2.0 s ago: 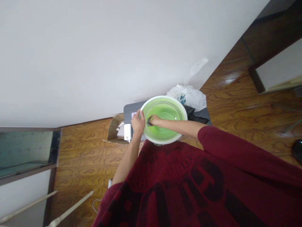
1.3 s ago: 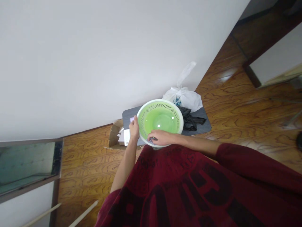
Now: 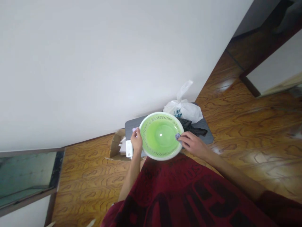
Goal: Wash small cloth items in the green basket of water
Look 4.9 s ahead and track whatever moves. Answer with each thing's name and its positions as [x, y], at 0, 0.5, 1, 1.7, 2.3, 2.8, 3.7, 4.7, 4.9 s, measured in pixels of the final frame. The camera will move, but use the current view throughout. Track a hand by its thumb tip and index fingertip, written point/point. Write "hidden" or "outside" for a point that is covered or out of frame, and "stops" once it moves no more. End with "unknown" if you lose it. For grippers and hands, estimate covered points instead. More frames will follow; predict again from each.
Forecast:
small gray-purple cloth: [178, 136] [171, 116] [166, 113] [148, 117] [140, 126] [144, 117] [143, 119] [139, 138] [144, 119]
left hand: [137, 129]/[140, 131] [137, 129]/[142, 133] [139, 129]/[143, 129] [146, 133]/[144, 126] [147, 139]/[146, 133] stops
right hand: [182, 141]/[177, 141] [173, 117]/[169, 116] [169, 117]/[166, 116] [150, 117]/[147, 116] [144, 129]/[141, 129] [147, 120]/[144, 120] [147, 121]/[142, 121] [142, 139]/[139, 140] [147, 121]/[143, 121]

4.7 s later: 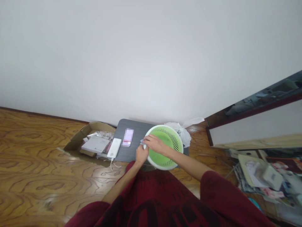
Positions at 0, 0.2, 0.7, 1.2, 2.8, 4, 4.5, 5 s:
small gray-purple cloth: [143, 141] [152, 126] [147, 132] [148, 156] [174, 164] [182, 153] [179, 161] [181, 152]
left hand: [147, 145]/[147, 143] [147, 145]/[148, 141] [137, 138]/[146, 141] [144, 137]/[146, 140] [148, 139]/[145, 133] unknown
right hand: [146, 143]/[142, 143] [155, 129]/[150, 127] [151, 135]/[146, 133] [151, 159]/[147, 157] [177, 168]/[173, 162] [184, 157]/[181, 150] [181, 163]/[177, 158] [184, 156]/[179, 151]

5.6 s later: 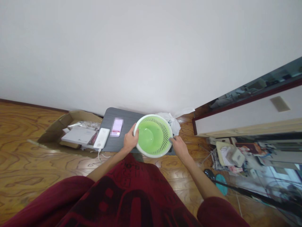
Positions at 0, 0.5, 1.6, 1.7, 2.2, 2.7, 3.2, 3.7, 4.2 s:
small gray-purple cloth: [170, 139] [168, 146] [170, 144] [169, 147] [171, 133] [170, 136] [169, 132] [163, 120] [171, 133]
right hand: [173, 142]/[169, 142] [168, 147]/[167, 149] [172, 147]/[168, 143] [171, 149]/[167, 144] [174, 136]/[169, 132] [174, 138]/[169, 135] [173, 133]/[167, 131] [166, 122]/[161, 120] [174, 134]/[169, 132]

